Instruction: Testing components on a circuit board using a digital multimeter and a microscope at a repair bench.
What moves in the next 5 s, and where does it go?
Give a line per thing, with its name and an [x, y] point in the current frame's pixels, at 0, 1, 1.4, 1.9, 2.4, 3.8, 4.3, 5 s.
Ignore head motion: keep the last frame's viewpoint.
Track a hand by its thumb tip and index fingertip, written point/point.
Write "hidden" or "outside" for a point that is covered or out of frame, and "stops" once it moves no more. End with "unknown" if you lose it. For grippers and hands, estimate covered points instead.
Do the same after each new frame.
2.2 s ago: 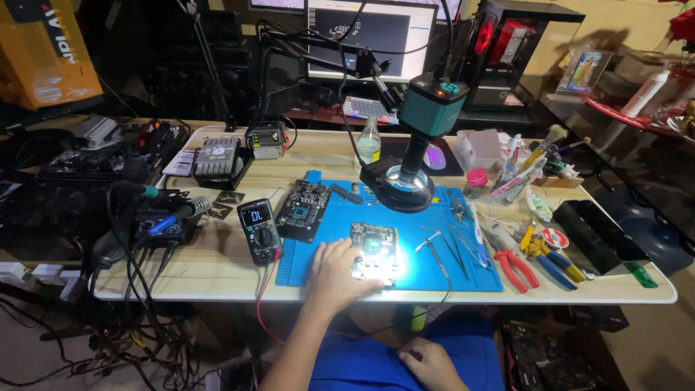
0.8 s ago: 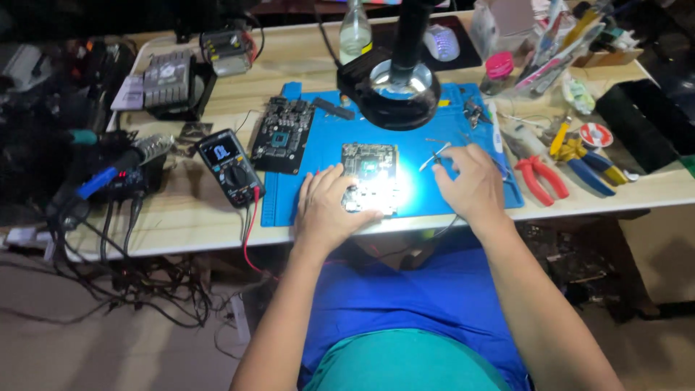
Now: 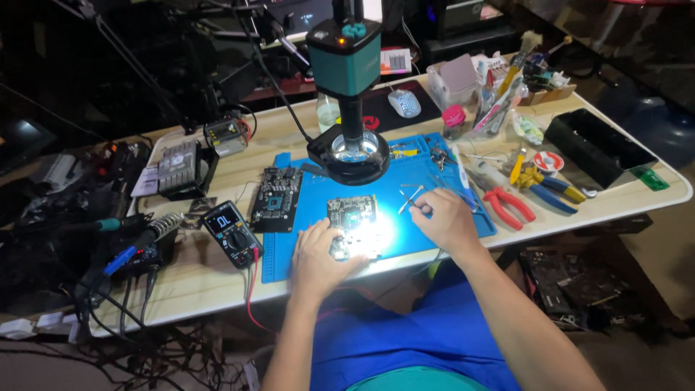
black multimeter probe: [420, 209] [398, 210] [394, 211] [389, 215] [389, 216] [392, 218] stops
red multimeter probe: hidden hidden hidden hidden hidden [312, 260] [329, 243] [328, 244]
left hand: [366, 262]/[342, 237] [366, 262]/[342, 238] [364, 261]/[341, 237] [365, 263]/[340, 237] [365, 262]/[340, 237] [310, 271]/[319, 266] [323, 238]/[326, 236] [339, 242]/[331, 231]
right hand: [415, 210]/[418, 208] [381, 208]/[376, 200] [376, 213]/[376, 209] [373, 217]/[369, 215] [373, 220]/[371, 218] [379, 219]/[379, 217] stops

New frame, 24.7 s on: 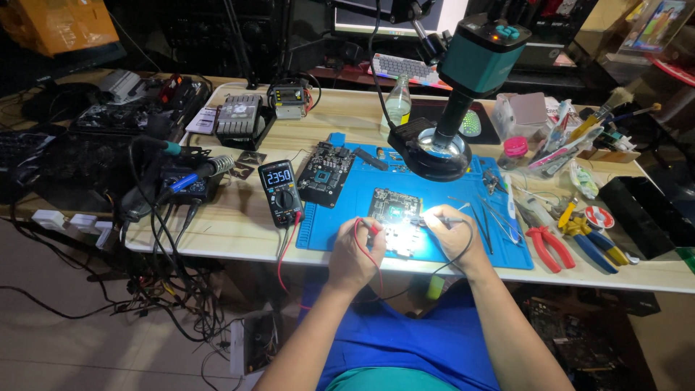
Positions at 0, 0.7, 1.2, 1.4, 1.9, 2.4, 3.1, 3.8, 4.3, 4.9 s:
black multimeter probe: [437, 219] [438, 220] [437, 220] [437, 220] [439, 220] [439, 220] [438, 220] [448, 215] [479, 207] [467, 228]
red multimeter probe: [371, 229] [371, 229] [370, 229] [370, 229] [371, 229] [371, 229] [372, 230] [367, 222] [373, 209] [379, 206]
left hand: [382, 232]/[379, 228] [382, 232]/[379, 229] [381, 232]/[379, 229] [381, 231]/[379, 230] [382, 232]/[378, 230] [382, 233]/[379, 230] [382, 232]/[379, 230] [381, 227]/[375, 223] [381, 209]/[381, 215] [382, 209]/[386, 226]
right hand: [424, 216]/[426, 217] [422, 216]/[425, 217] [421, 216]/[423, 217] [421, 217]/[423, 218] [423, 216]/[425, 217] [423, 216]/[425, 217] [424, 217]/[425, 218] [441, 210]/[437, 200] [474, 184]/[466, 182] [468, 205]/[459, 209]

